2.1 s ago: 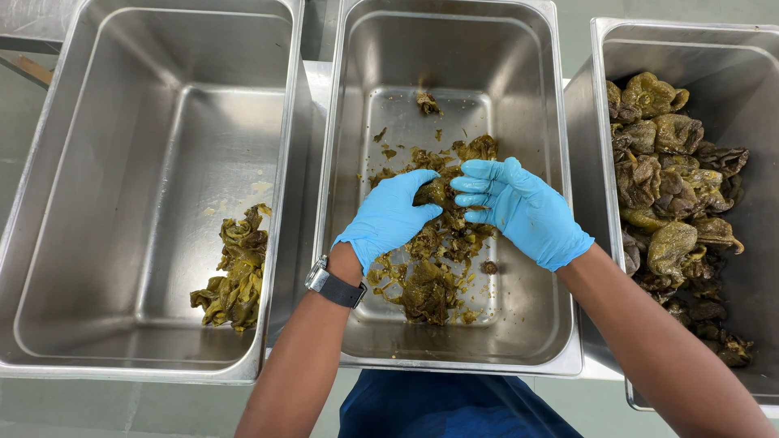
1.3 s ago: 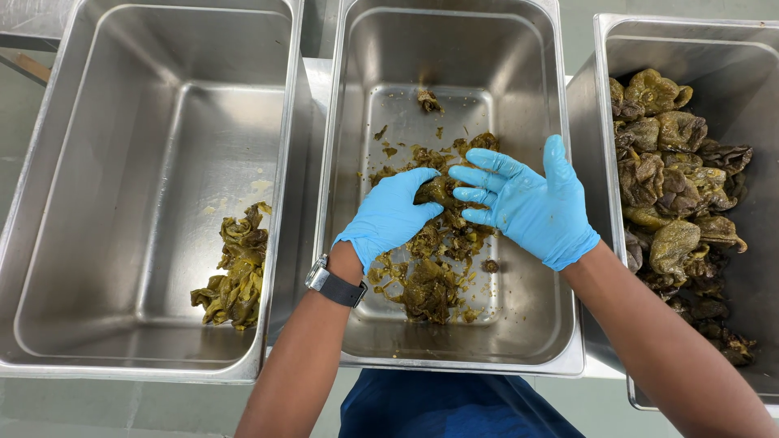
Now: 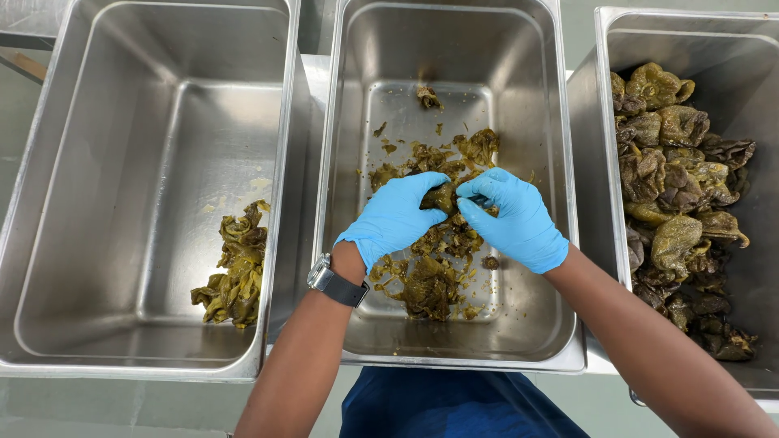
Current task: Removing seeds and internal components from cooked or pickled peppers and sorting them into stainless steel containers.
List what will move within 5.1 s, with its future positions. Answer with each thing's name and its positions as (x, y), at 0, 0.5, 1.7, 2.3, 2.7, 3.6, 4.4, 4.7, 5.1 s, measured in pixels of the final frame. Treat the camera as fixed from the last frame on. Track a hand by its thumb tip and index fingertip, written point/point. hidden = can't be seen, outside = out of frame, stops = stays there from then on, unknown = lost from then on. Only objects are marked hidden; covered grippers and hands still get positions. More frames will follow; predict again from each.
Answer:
cooked green pepper: (439, 198) (438, 199) (441, 206) (438, 209) (445, 203) (453, 202) (457, 194) stops
left hand: (444, 214)/(444, 177) (444, 216)/(441, 177) (446, 220)/(439, 176) (448, 219)/(440, 177) (448, 216)/(439, 174) (458, 211)/(444, 173) (458, 209)/(446, 177) (464, 206)/(455, 178) (459, 201)/(460, 179)
right hand: (461, 204)/(460, 191) (465, 199)/(465, 190) (466, 211)/(462, 200) (466, 202)/(461, 195) (472, 202)/(476, 193) (479, 198)/(487, 191) (483, 193)/(489, 183) (492, 194)/(498, 182) (492, 195)/(495, 179)

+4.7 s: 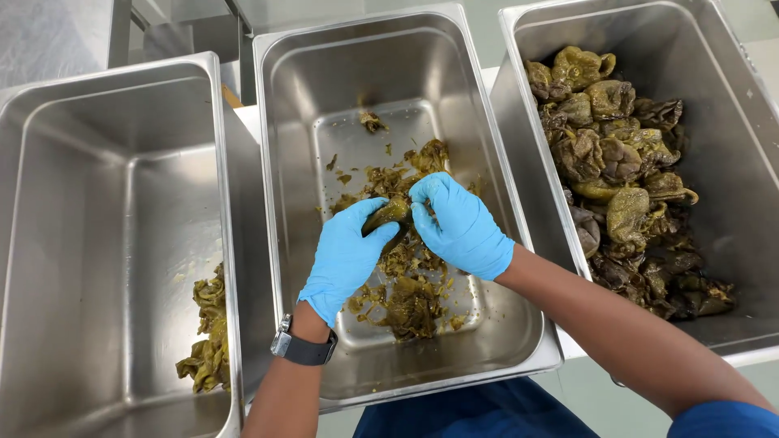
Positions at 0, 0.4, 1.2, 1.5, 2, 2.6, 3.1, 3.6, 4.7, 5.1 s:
cooked green pepper: (387, 219) (387, 216) (388, 221) (390, 227) (394, 236) (391, 226) (399, 211) stops
left hand: (395, 225)/(384, 199) (389, 221)/(388, 200) (389, 222)/(393, 206) (391, 225)/(394, 212) (396, 234)/(405, 213) (392, 228)/(395, 207) (396, 224)/(390, 190) (393, 224)/(393, 199) (399, 227)/(398, 206) (401, 226)/(396, 215)
right hand: (417, 209)/(418, 197) (418, 209)/(416, 194) (411, 209)/(403, 193) (413, 205)/(407, 190) (422, 192)/(416, 180) (411, 227)/(399, 183) (413, 222)/(404, 195) (411, 220)/(404, 197) (409, 224)/(404, 205) (409, 227)/(401, 206)

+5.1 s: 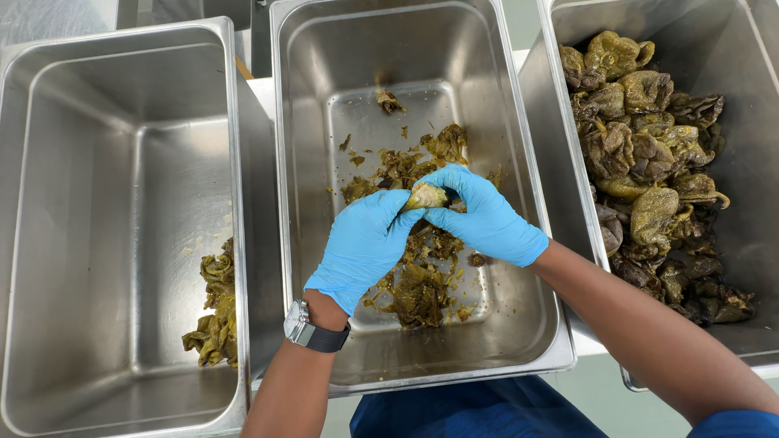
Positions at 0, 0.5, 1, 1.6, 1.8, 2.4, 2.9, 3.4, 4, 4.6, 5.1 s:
cooked green pepper: (422, 200) (419, 202) (418, 207) (417, 226) (416, 234) (406, 236) (410, 233) (366, 203) (350, 190) (387, 210) (411, 200)
pale pepper seed core: hidden hidden hidden hidden hidden (441, 224) (450, 205) (448, 190) (398, 248) stops
left hand: (419, 213)/(414, 201) (414, 213)/(407, 206) (428, 226)/(412, 216) (426, 251)/(416, 227) (426, 262)/(418, 236) (417, 254)/(414, 232) (423, 250)/(416, 224) (374, 210)/(366, 201) (361, 191)/(347, 182) (387, 194)/(387, 179) (403, 209)/(398, 173)
right hand: (427, 214)/(420, 192) (425, 216)/(415, 184) (433, 220)/(413, 196) (424, 238)/(417, 224) (428, 247)/(421, 236) (435, 255)/(413, 232) (431, 227)/(422, 214) (454, 174)/(432, 172) (451, 176)/(438, 166) (427, 209)/(413, 190) (433, 207)/(420, 179)

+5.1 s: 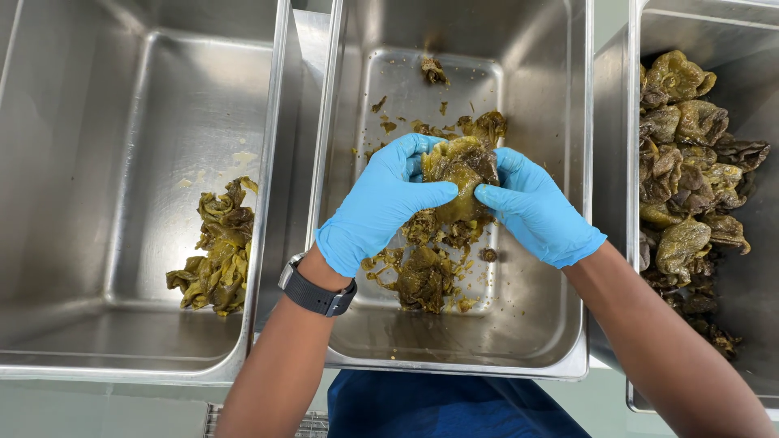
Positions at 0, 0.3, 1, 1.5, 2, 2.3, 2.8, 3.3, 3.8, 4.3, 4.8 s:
cooked green pepper: (459, 179) (460, 180) (467, 189) (463, 187) (476, 204) (477, 199) (457, 248) (455, 283) (444, 289) stops
left hand: (454, 186)/(454, 147) (453, 186)/(453, 159) (458, 195)/(458, 172) (459, 188)/(458, 173) (463, 195)/(455, 163) (440, 163)/(458, 152) (389, 207)/(455, 189) (435, 261)/(461, 239) (403, 258)/(444, 244) (430, 272)/(452, 254) (439, 270)/(450, 253)
right hand: (480, 191)/(469, 158) (475, 190)/(470, 155) (469, 198)/(467, 177) (476, 191)/(471, 173) (495, 171)/(483, 161) (502, 170)/(488, 158) (479, 215)/(458, 200) (477, 288)/(440, 240) (456, 330)/(441, 267) (465, 332)/(468, 281) (463, 307)/(463, 284)

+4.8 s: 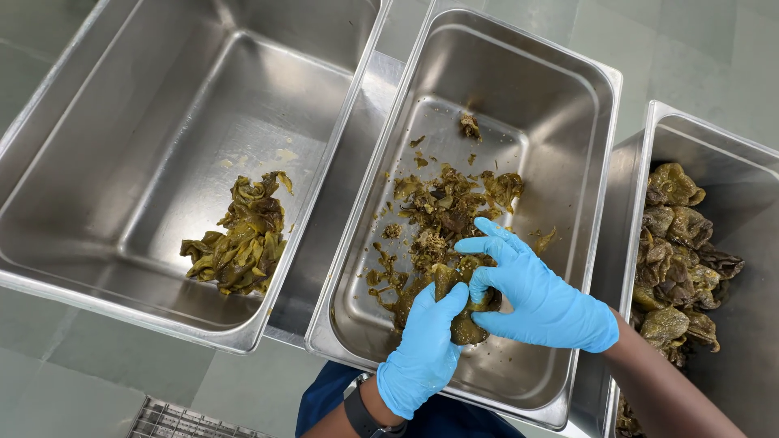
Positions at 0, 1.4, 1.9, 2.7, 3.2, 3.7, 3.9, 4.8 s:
cooked green pepper: (465, 304) (461, 296) (454, 290) (455, 294) (473, 292) (471, 280) (472, 275) (470, 257)
left hand: (459, 286)/(471, 275) (449, 275)/(466, 267) (431, 266)/(463, 252) (440, 290)/(453, 256) (451, 271)/(473, 250) (476, 278)/(479, 255) (493, 295)/(494, 263) (447, 261)/(461, 250)
right hand: (478, 322)/(482, 301) (476, 354)/(477, 325) (463, 356)/(469, 314) (501, 325)/(509, 290) (503, 279)/(488, 267) (504, 275)/(488, 252) (495, 271)/(478, 243) (490, 264)/(469, 248)

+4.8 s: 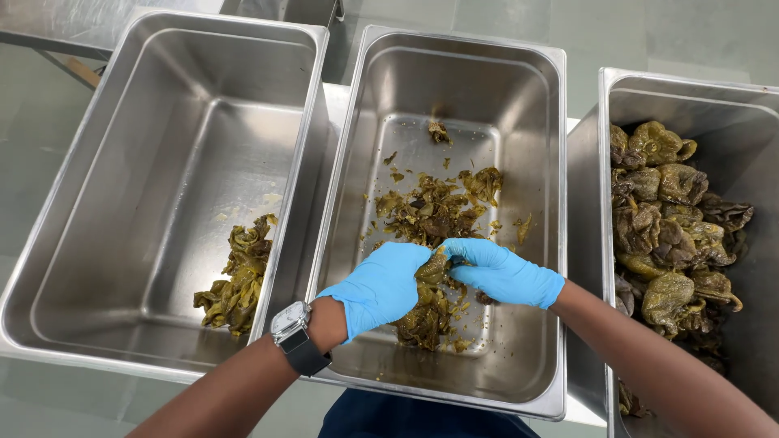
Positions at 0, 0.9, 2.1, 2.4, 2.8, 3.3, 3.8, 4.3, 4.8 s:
cooked green pepper: (432, 273) (427, 270) (422, 265) (426, 286) (408, 281) (410, 279) (410, 281) (431, 296) (418, 294)
left hand: (411, 281)/(424, 267) (420, 278)/(423, 264) (424, 276)/(432, 260) (415, 296)/(426, 274) (355, 285)/(406, 255) (346, 292)/(398, 249) (329, 302)/(396, 247) (367, 310)/(427, 269) (341, 297)/(408, 258)
right hand: (451, 276)/(429, 264) (453, 298)/(433, 278) (480, 271)/(453, 247) (472, 275)/(433, 255) (434, 306)/(417, 278) (424, 337)/(430, 304) (458, 401)/(450, 367) (476, 330)/(443, 310) (461, 339)/(451, 321)

